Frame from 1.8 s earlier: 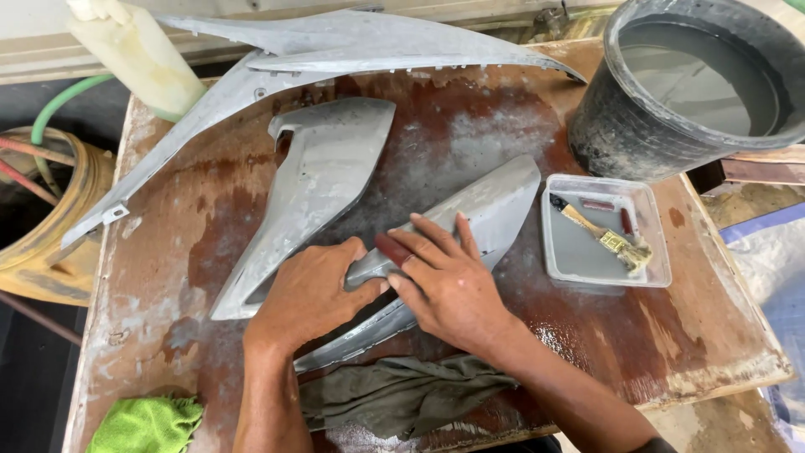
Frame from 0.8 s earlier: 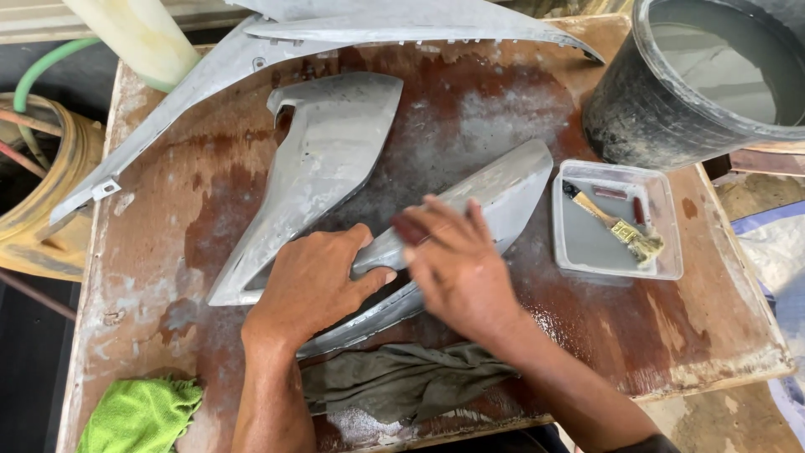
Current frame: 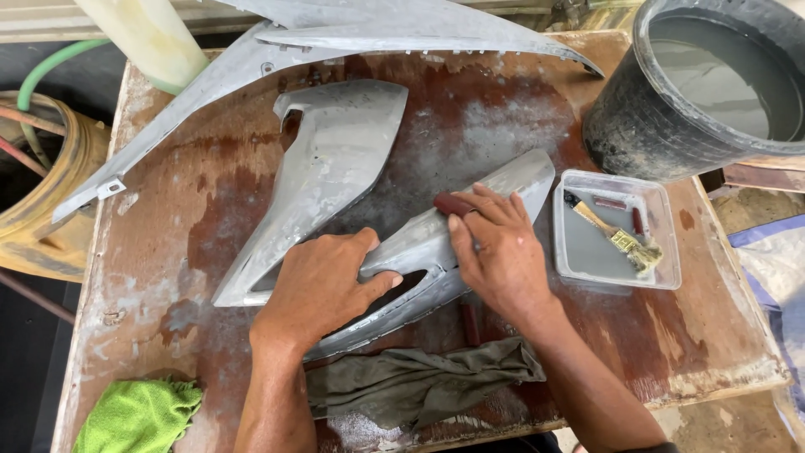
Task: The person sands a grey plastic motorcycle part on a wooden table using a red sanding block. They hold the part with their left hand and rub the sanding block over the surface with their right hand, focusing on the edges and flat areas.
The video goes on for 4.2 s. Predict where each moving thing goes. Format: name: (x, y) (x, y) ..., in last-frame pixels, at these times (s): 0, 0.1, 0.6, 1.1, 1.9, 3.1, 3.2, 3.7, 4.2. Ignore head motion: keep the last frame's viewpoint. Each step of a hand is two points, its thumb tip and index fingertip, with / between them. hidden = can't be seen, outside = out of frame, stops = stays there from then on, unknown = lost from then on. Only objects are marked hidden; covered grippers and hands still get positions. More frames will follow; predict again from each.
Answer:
grey V-shaped motorcycle fairing panel: (405, 247) (398, 250) (408, 245) (409, 244) (425, 237) (426, 239) (422, 241) (407, 248) (402, 247)
red sanding block: (454, 205) (428, 220) (477, 190) (509, 178) (487, 211) (540, 188) (511, 199) (523, 193) (509, 197)
left hand: (387, 281)/(368, 263) (386, 281)/(369, 261) (386, 280)/(369, 262) (386, 279)/(367, 264) (417, 274)/(389, 245) (423, 276)/(392, 246) (425, 275)/(382, 255) (403, 280)/(365, 253) (396, 282)/(358, 260)
right hand: (452, 219)/(456, 238) (426, 237)/(426, 252) (472, 199)/(475, 224) (507, 183)/(500, 206) (454, 243)/(446, 240) (530, 198)/(526, 211) (506, 221)/(498, 226) (521, 213)/(513, 195) (504, 218)/(496, 200)

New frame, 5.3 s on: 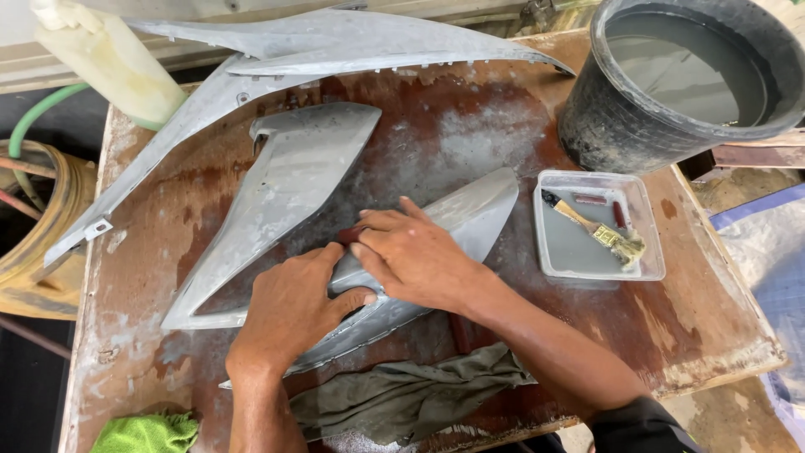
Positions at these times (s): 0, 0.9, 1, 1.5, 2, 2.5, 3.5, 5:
grey V-shaped motorcycle fairing panel: (353, 272) (377, 261) stops
red sanding block: (352, 235) (491, 169) (495, 167) (507, 169) (505, 195) (510, 200) (497, 201) (478, 202)
right hand: (361, 254)/(365, 252) (498, 170)/(502, 184) (501, 168)/(505, 180) (507, 177)/(504, 175) (499, 208)/(501, 193) (502, 216)/(500, 201) (492, 214)/(485, 200) (478, 222)/(469, 209)

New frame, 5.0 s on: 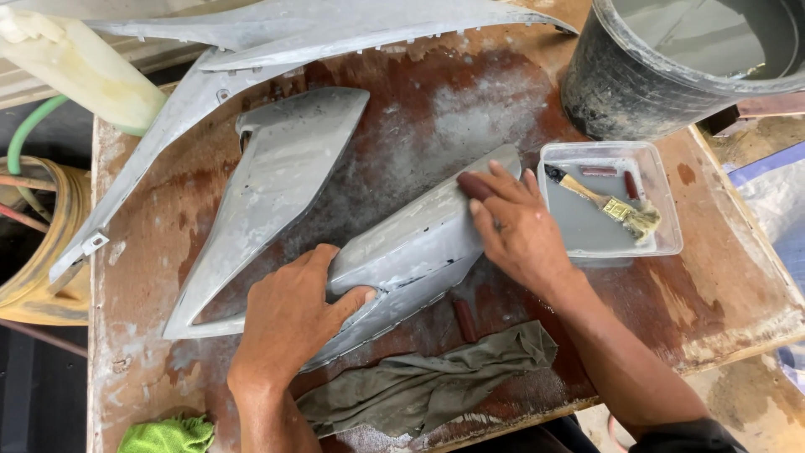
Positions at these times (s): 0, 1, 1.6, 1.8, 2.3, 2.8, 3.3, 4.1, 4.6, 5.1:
grey V-shaped motorcycle fairing panel: (371, 257) (386, 249) (387, 248) (386, 248) (386, 248) (386, 250) (386, 252) (387, 251) (387, 252) (378, 256)
red sanding block: (475, 187) (483, 184) (482, 171) (505, 153) (504, 143) (520, 156) (515, 148) (520, 178) (497, 191) (484, 192)
left hand: (368, 295)/(334, 269) (387, 289)/(344, 233) (393, 288)/(347, 233) (392, 289)/(346, 233) (391, 292)/(346, 235) (389, 291)/(345, 235) (390, 290)/(344, 236) (389, 288)/(345, 236) (391, 291)/(345, 236) (394, 299)/(340, 259)
right hand: (476, 208)/(466, 195) (483, 206)/(472, 185) (482, 189)/(476, 179) (507, 167)/(504, 157) (513, 153)/(507, 149) (519, 169)/(529, 180) (519, 157)/(532, 171) (519, 191)/(526, 220) (489, 212)/(489, 195) (474, 205)/(482, 224)

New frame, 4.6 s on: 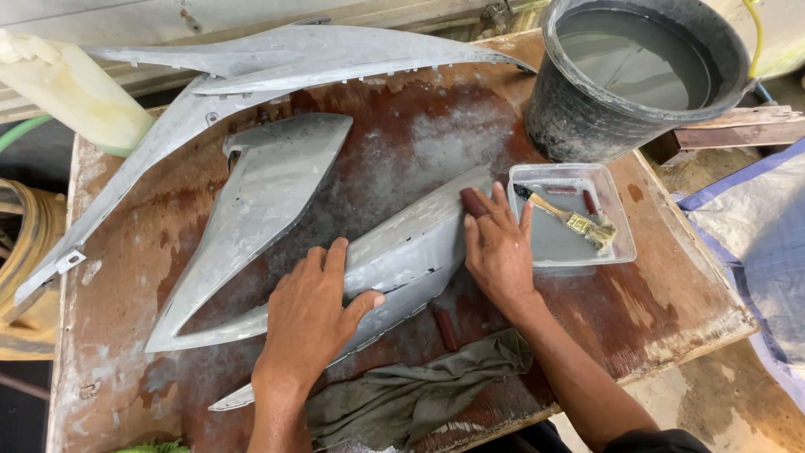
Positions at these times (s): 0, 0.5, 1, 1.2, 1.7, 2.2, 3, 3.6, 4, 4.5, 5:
grey V-shaped motorcycle fairing panel: (377, 259) (369, 262) (350, 270) (349, 271) (347, 274) (345, 277) (331, 284) (344, 278) (336, 282) (350, 273) (354, 270)
red sanding block: (475, 204) (464, 203) (432, 214) (405, 233) (393, 244) (397, 242) (352, 262) (367, 229) (336, 245) (379, 220) (428, 192)
left hand: (382, 294)/(338, 245) (384, 302)/(332, 267) (351, 304)/(312, 282) (344, 305)/(313, 287) (344, 308)/(313, 284) stops
right hand: (469, 223)/(468, 208) (456, 214)/(464, 233) (432, 231)/(437, 244) (399, 249)/(403, 269) (390, 262)/(389, 271) (395, 259)/(393, 265) (347, 281)/(357, 291) (369, 240)/(389, 257) (343, 252)/(360, 266) (382, 224)/(400, 243) (431, 192)/(449, 219)

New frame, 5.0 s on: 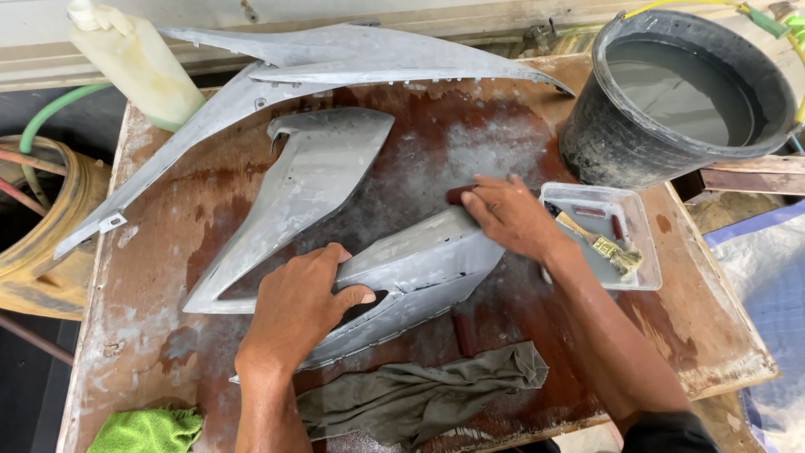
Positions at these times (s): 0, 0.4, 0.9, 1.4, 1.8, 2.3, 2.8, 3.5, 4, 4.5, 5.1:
grey V-shaped motorcycle fairing panel: (382, 260) (383, 260) (386, 261) (386, 262) (381, 265) (382, 264) (383, 265) (364, 270) (376, 268) (385, 265) (389, 256)
red sanding block: (460, 195) (512, 179) (453, 219) (449, 228) (446, 233) (434, 242) (463, 232) (380, 266) (408, 252) (457, 226) (460, 228)
left hand: (366, 298)/(344, 268) (366, 300)/(344, 267) (371, 294)/(343, 269) (370, 295)/(352, 260) (370, 296)/(352, 264) (369, 299)/(349, 266) (370, 300)/(352, 267) (367, 301)/(347, 270) (369, 303)/(348, 268) (367, 296)/(349, 264) (445, 285)/(445, 232)
right hand: (464, 195)/(477, 224) (514, 174)/(514, 187) (455, 238)/(445, 234) (448, 242)/(443, 251) (442, 248)/(442, 261) (429, 259)/(427, 267) (457, 245)/(455, 255) (377, 284)/(372, 282) (403, 266)/(402, 279) (451, 240)/(442, 247) (455, 242)/(452, 251)

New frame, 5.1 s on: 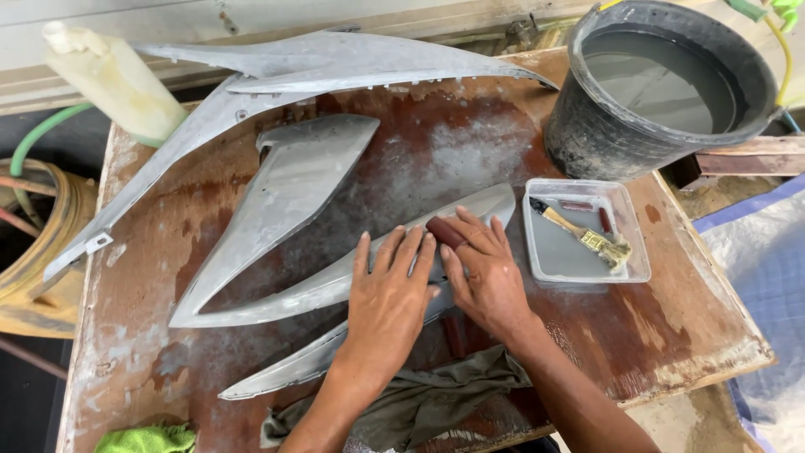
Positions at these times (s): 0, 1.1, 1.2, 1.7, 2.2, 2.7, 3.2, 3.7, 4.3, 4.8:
red sanding block: (445, 233) (479, 215) (503, 204) (504, 206) (564, 219) (571, 238) (573, 246) (575, 239) (480, 213) (421, 237)
left hand: (434, 291)/(430, 238) (428, 287)/(423, 239) (428, 288)/(424, 240) (428, 289)/(423, 240) (475, 287)/(462, 239) (599, 288)/(564, 269) (575, 290)/(554, 264) (570, 292)/(555, 266) (396, 279)/(355, 233) (384, 297)/(342, 268)
right hand: (440, 248)/(440, 257) (473, 233)/(467, 224) (499, 218)/(495, 204) (502, 221)/(498, 212) (559, 234)/(563, 247) (572, 251)/(588, 261) (576, 262)/(597, 276) (572, 253)/(598, 267) (469, 232)/(477, 240) (415, 257)/(424, 268)

